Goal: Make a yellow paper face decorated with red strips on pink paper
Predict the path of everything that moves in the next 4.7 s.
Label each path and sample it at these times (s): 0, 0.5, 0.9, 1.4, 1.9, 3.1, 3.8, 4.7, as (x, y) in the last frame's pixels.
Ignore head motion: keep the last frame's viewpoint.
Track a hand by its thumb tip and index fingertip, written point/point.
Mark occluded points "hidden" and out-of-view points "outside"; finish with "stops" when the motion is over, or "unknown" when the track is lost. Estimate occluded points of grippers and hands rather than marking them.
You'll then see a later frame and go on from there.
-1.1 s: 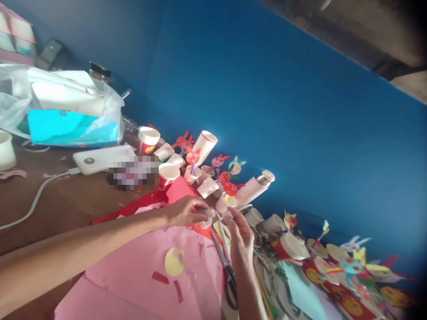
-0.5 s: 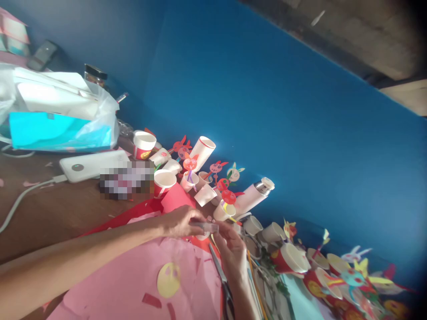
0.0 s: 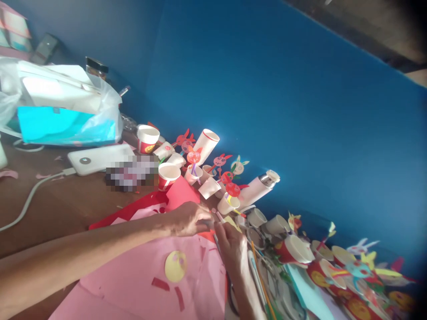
small strip of tape: (216, 216) (216, 222) (219, 223) (219, 222) (220, 226) (222, 214) (209, 207) (210, 213)
left hand: (215, 229)/(209, 230) (216, 230)/(221, 230) (218, 230)/(218, 229) (219, 229)/(220, 227) (219, 230)/(219, 228) (211, 206)/(211, 208) (204, 214)/(203, 219) (204, 222)/(203, 228)
right hand: (218, 222)/(219, 239) (219, 226)/(216, 219) (219, 227)/(218, 219) (220, 224)/(220, 230) (217, 228)/(217, 227) (242, 228)/(240, 228) (193, 277)/(191, 283) (190, 283)/(184, 291)

